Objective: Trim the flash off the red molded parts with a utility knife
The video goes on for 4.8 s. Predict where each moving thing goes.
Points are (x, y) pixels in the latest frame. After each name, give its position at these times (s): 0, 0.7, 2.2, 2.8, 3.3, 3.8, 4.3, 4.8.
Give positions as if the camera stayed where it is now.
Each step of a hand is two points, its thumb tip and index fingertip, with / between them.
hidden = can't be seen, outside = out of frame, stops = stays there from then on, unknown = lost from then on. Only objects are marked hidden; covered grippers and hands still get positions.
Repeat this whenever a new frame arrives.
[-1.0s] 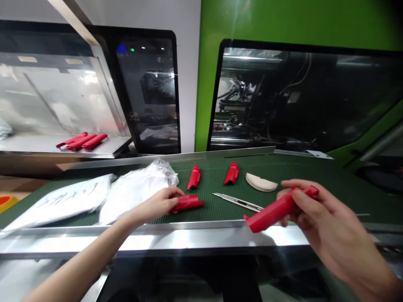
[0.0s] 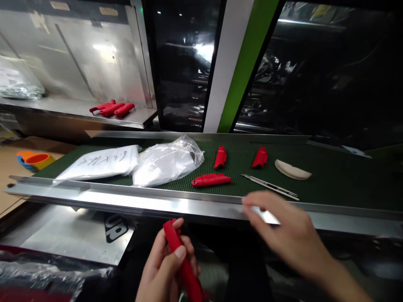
long red molded part: (184, 262) (206, 176) outside outside outside outside outside outside
utility knife: (272, 186) (272, 186) hidden outside outside outside outside outside
left hand: (185, 243)/(179, 223) (213, 162)/(213, 167) outside/(186, 300) outside outside outside outside outside
right hand: (247, 213)/(243, 206) (231, 159)/(232, 163) unknown

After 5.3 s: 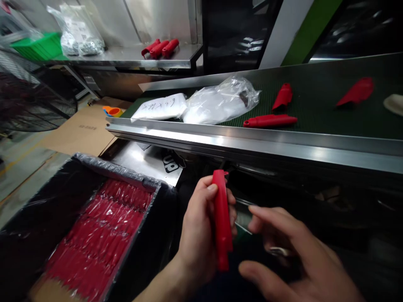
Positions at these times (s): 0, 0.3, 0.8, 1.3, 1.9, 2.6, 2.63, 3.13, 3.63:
long red molded part: (222, 220) (240, 242) (234, 235) (237, 236) (242, 238) (256, 245) (255, 250) (252, 265) (278, 274)
utility knife: (276, 250) (279, 203) (282, 206) (283, 213) (276, 215) (289, 198) (286, 201) (310, 215) (336, 211)
left hand: (216, 183)/(225, 185) (242, 212)/(244, 214) (261, 223)/(239, 219) (264, 229)/(242, 222) (259, 233)/(248, 231) (270, 250)/(271, 252) (263, 241)/(272, 249) (243, 232)/(267, 273) (276, 256)/(306, 301)
right hand: (244, 257)/(249, 216) (245, 202)/(246, 206) (287, 224)/(262, 206) (280, 228)/(259, 209) (290, 235)/(276, 216) (304, 223)/(295, 204) (303, 227)/(292, 208) (297, 246)/(280, 234) (313, 232)/(305, 213)

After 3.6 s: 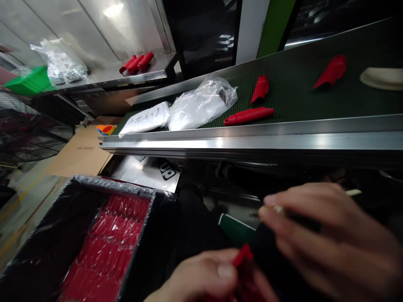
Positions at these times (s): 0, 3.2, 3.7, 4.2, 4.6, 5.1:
long red molded part: (244, 279) hidden (229, 118) stops
long red molded part: (249, 116) (244, 109) (229, 153) (204, 228) (199, 241) (202, 253)
utility knife: (299, 206) hidden hidden (257, 186) (213, 214) (215, 217)
left hand: (238, 262)/outside (245, 114)/(246, 105) (303, 178)/(310, 130) (213, 230)/(214, 219) (209, 228)/(209, 231) (190, 220)/(212, 235)

